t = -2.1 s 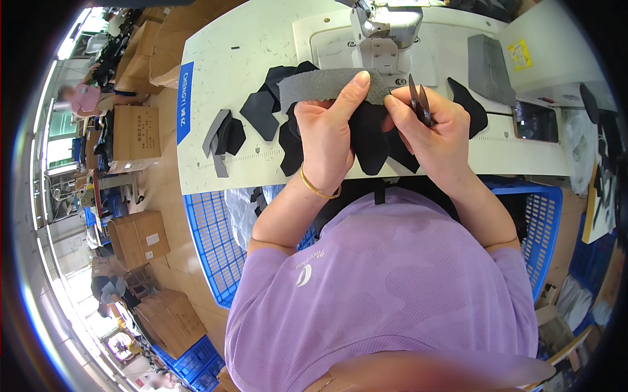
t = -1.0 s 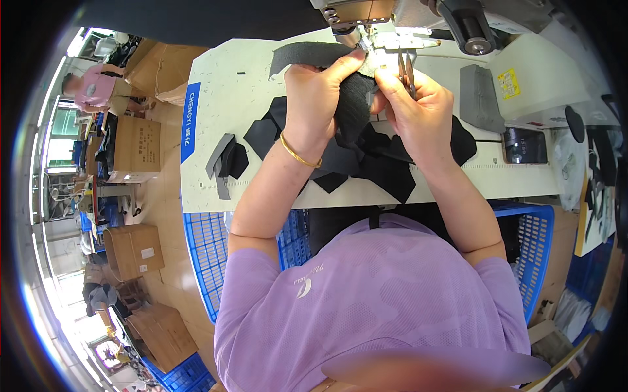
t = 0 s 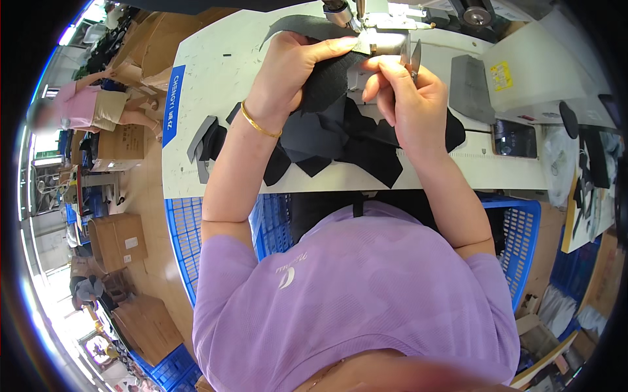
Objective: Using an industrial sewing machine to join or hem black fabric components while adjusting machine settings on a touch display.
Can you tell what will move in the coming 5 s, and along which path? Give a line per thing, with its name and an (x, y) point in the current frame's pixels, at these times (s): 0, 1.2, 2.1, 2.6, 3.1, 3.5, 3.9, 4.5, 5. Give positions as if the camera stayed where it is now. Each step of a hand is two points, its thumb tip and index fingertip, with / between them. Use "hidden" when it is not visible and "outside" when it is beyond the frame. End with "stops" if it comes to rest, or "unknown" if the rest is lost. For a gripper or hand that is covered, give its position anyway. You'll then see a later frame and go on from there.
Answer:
metal thread snips: (414, 64) (387, 59) (386, 71) (379, 93) (348, 105) (339, 102) (362, 106) (342, 135) (314, 120)
gray fabric strip: (306, 26) (292, 12) (292, 11) (277, 13) (266, 106) (265, 112) (184, 142) (219, 136) (219, 136)
black fabric piece: (327, 80) (318, 55) (317, 57) (316, 55) (316, 148) (309, 150) (215, 154) (226, 159) (226, 159)
black fabric piece: (244, 121) (244, 121) (244, 121) (244, 121) (244, 121) (244, 121) (244, 121) (249, 110) (227, 97)
left hand: (348, 41)/(348, 43) (341, 26)/(349, 3) (344, 24)/(353, 1) (326, 24)/(334, 9) (313, 90)/(306, 80) (307, 99)/(302, 88) (203, 132)/(202, 134) (260, 132)/(256, 129) (219, 94)/(224, 100)
right hand: (386, 58)/(363, 67) (361, 67)/(347, 71) (362, 78)/(348, 87) (377, 83)/(357, 94) (346, 119)/(365, 109) (346, 115)/(363, 114) (363, 118)/(371, 102) (334, 143)/(340, 127) (323, 143)/(301, 133)

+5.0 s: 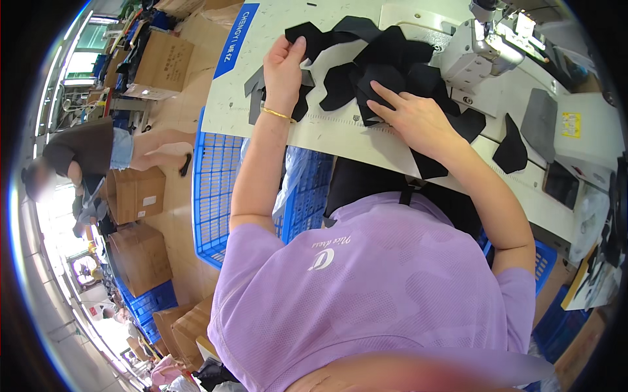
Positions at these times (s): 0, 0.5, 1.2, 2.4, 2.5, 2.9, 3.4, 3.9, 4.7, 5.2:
metal thread snips: (403, 94) (379, 76) (436, 113) (520, 129) (519, 127) (543, 130) (594, 143) (488, 111) (488, 115) (496, 123)
gray fabric strip: (539, 122) (539, 122) (539, 122) (539, 122) (539, 122) (533, 121) (532, 128) (416, 116) (395, 109) (407, 88)
black fabric piece: (310, 41) (362, 61) (331, 63) (400, 106) (393, 105) (412, 121) (421, 114) (439, 136) (435, 136) (433, 139)
black fabric piece: (510, 148) (510, 148) (510, 148) (482, 127) (473, 131) (473, 131) (473, 131) hidden hidden hidden
left hand: (302, 36)/(305, 45) (364, 65)/(357, 70) (327, 36)/(331, 37) (412, 73)/(408, 59) (406, 69)/(403, 56) (427, 90)/(425, 79) (430, 81)/(429, 75) (439, 107)/(447, 91) (457, 95)/(464, 95) (448, 91)/(448, 88)
right hand: (394, 121)/(375, 103) (394, 74)/(380, 51) (451, 104)/(436, 83) (498, 129)/(496, 116) (502, 118)/(510, 105) (531, 92)/(533, 79) (559, 133)/(544, 118) (460, 98)/(464, 113) (455, 112)/(456, 117) (464, 110)/(466, 115)

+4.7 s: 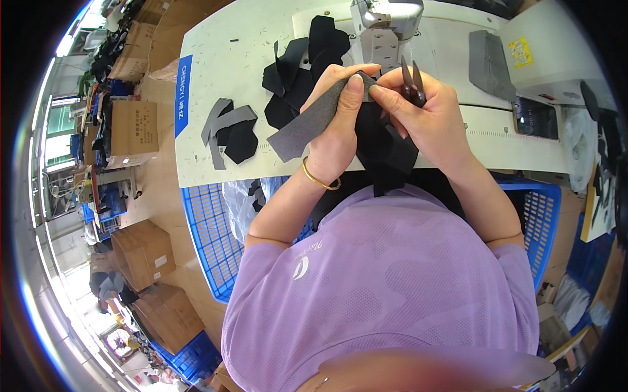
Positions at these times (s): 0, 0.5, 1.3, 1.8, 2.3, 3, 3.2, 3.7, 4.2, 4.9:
metal thread snips: (412, 83) (423, 88) (430, 102) (423, 62) (426, 39) (425, 38) (424, 37) (420, 33) (417, 32) (410, 46)
gray fabric strip: (312, 120) (317, 95) (322, 87) (303, 35) (306, 1) outside outside outside outside outside
black fabric piece: (371, 125) (370, 129) (368, 133) (353, 90) (349, 62) (343, 58) (343, 56) (335, 55) (332, 51) (331, 34)
left hand: (366, 79)/(379, 74) (360, 79)/(361, 75) (359, 77)/(363, 78) (351, 35)/(353, 44) (357, 10)/(357, 16) (356, 7)/(357, 10) (355, 8)/(356, 8) (352, 10)/(357, 5) (351, 12)/(357, 3) outside
right hand: (375, 96)/(380, 100) (383, 90)/(390, 94) (395, 99)/(392, 106) (385, 57)/(379, 64) (390, 34)/(381, 45) (387, 30)/(379, 43) (384, 29)/(378, 43) (383, 31)/(377, 46) (380, 28)/(372, 43) (373, 43)/(363, 49)

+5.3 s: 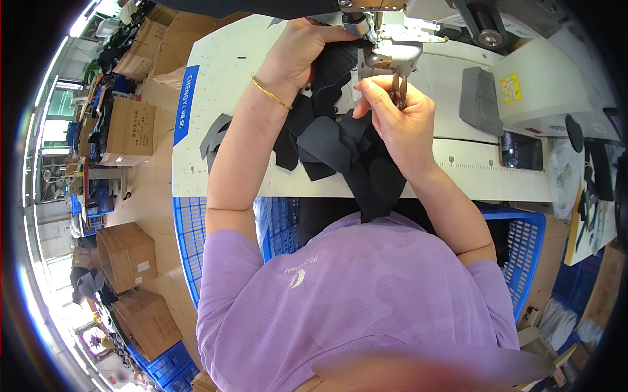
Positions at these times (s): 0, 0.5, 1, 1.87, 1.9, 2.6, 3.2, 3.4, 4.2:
metal thread snips: (399, 90) (399, 91) (398, 92) (358, 110) (358, 110) (368, 126) (358, 141) (306, 132) hidden
gray fabric strip: (319, 19) (320, 19) (312, 16) (291, 99) (289, 100) (211, 126) (217, 132) stops
black fabric piece: (336, 65) (335, 66) (336, 60) (332, 146) (330, 147) (238, 152) stops
black fabric piece: (283, 97) (283, 97) (283, 97) (283, 97) (283, 97) (283, 97) (283, 87) (279, 82) (332, 111)
left hand: (356, 33)/(365, 15) (352, 36)/(362, 27) (349, 32)/(360, 27) (334, 101)/(332, 94) (332, 101)/(330, 95) (226, 124)/(224, 126) (286, 90)/(274, 87) (281, 87)/(273, 84) (332, 100)/(333, 95)
right hand: (366, 85)/(359, 92) (366, 87)/(361, 94) (366, 92)/(359, 95) (359, 120)/(369, 108) (359, 120)/(369, 109) (362, 136)/(370, 120) (352, 143)/(350, 126) (315, 123)/(302, 109) (347, 135)/(357, 133)

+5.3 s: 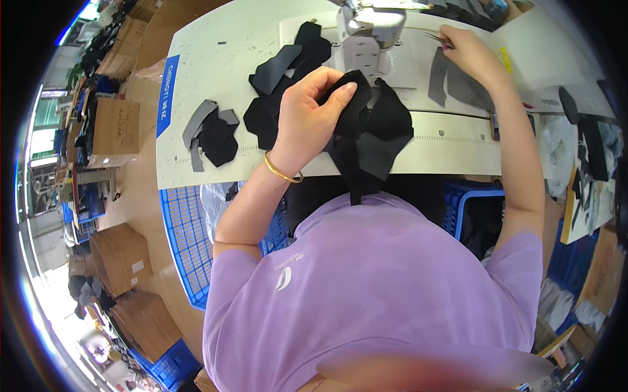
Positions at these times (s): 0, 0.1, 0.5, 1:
metal thread snips: (442, 40) (448, 43) (431, 66) (407, 82)
black fabric piece: (351, 106) (350, 103) (345, 98) (352, 127)
gray fabric strip: (439, 74) (435, 77) (366, 118) (309, 100)
left hand: (351, 87)/(350, 91) (350, 86)/(349, 86) (345, 78)/(344, 77) (358, 95)/(354, 84)
right hand: (447, 51)/(448, 42) (447, 51)/(448, 39) (390, 87)/(393, 80) (364, 84)/(375, 88)

